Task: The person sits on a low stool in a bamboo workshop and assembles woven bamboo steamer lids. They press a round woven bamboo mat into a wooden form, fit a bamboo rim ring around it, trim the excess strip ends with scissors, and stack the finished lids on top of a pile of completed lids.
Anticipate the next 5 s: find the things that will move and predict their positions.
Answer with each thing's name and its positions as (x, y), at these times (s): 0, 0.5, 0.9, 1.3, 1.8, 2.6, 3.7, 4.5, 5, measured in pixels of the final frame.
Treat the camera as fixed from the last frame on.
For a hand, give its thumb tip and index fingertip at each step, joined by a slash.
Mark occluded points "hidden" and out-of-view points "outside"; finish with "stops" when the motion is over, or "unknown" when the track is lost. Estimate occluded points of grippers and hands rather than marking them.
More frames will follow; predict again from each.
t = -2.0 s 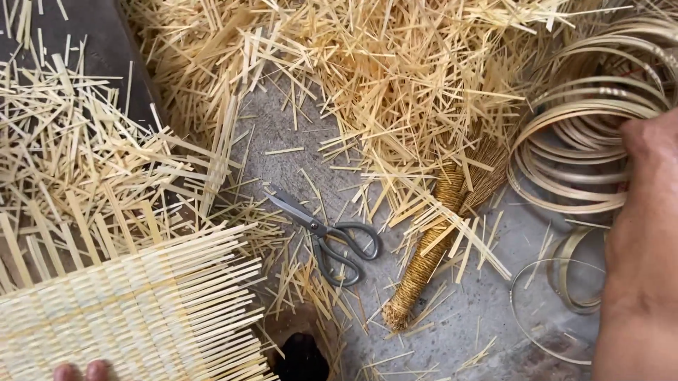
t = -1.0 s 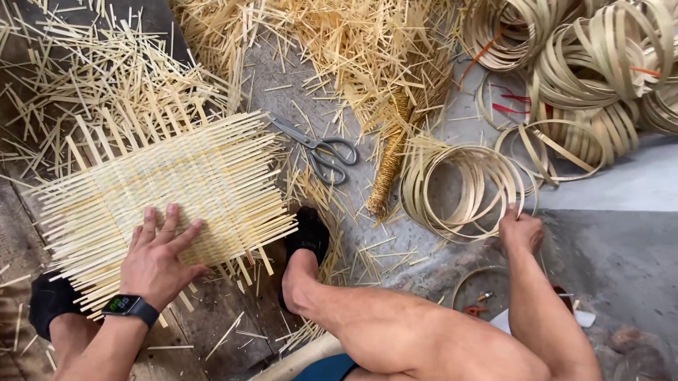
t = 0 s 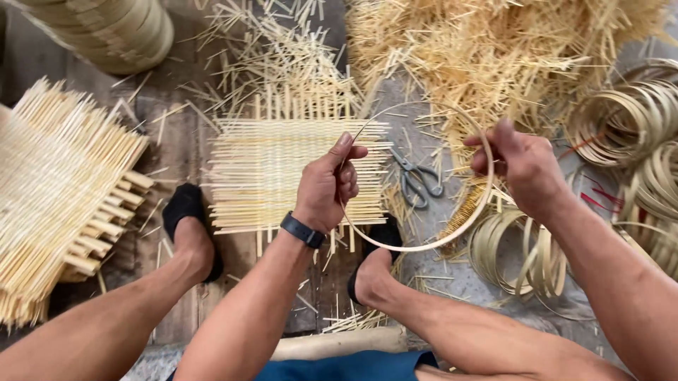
woven bamboo mat: (297, 175) (297, 175) (297, 175) (297, 175) (288, 183) (314, 182) (340, 162) (310, 177) (314, 189)
thin bamboo rim ring: (415, 177) (344, 144) (339, 185) (291, 173) (293, 185) (309, 190) (321, 192) (304, 188) hidden
left hand: (342, 135)/(364, 153) (271, 146)/(286, 167) (274, 144)/(272, 165) (230, 170)/(230, 165) (240, 186)/(236, 182) (266, 187)/(260, 183) (310, 151)/(312, 147) (319, 168)/(298, 146) (278, 241)/(289, 222)
right hand: (484, 135)/(468, 152) (429, 129)/(399, 145) (401, 140)/(400, 166) (340, 171)/(344, 165) (340, 177)/(345, 173) (356, 179)/(360, 176) (299, 215)/(297, 187) (409, 149)/(417, 159) (407, 209)/(419, 195)

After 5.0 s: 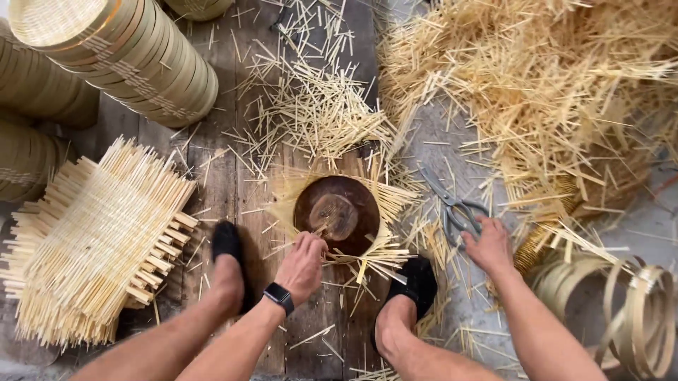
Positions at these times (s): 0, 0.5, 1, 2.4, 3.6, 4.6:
gray metal scissors: (452, 204) (458, 216) (394, 192) (417, 210) (419, 228) (396, 204)
round dark wooden form: (337, 216) (348, 203) (346, 209) (343, 220) (342, 224) (339, 225)
left hand: (316, 260)/(326, 242) (362, 236)/(357, 183) (363, 231)/(341, 182) (360, 248)/(351, 205) (363, 241)/(333, 193) (360, 250)/(353, 204)
right hand: (465, 233)/(481, 217) (455, 250)/(463, 240) (407, 218)/(425, 205) (427, 219)/(438, 210) (418, 239)/(439, 224) (401, 220)/(417, 211)

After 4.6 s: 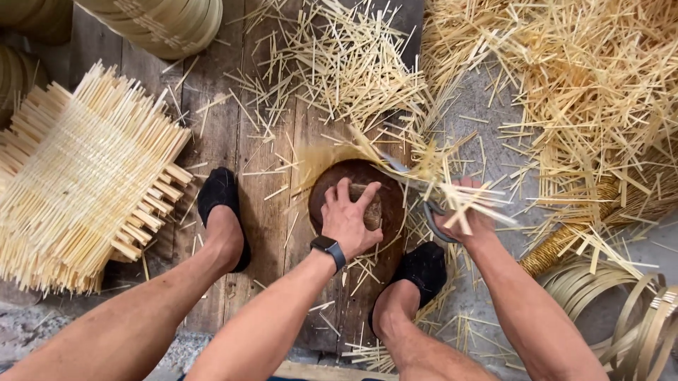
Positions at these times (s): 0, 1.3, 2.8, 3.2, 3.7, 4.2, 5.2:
thin bamboo rim ring: hidden (360, 216) (366, 215) (371, 218) (375, 224) (368, 225) (368, 225)
gray metal scissors: (426, 193) (421, 191) (509, 173) (509, 173) (509, 173) (509, 173) (495, 205)
round dark wooden form: (357, 206) (361, 217) (370, 223) stops
left hand: (378, 236)/(376, 184) (360, 248)/(387, 200) (358, 165)/(340, 155) (379, 164)/(367, 167) (336, 194)/(328, 189) (324, 219)/(320, 218) (384, 243)/(365, 191)
right hand: (426, 206)/(446, 198) (431, 209)/(448, 191) (448, 202)/(461, 189) (409, 201)/(416, 198) (472, 202)/(484, 200) (415, 228)/(419, 227) (483, 235)/(496, 223)

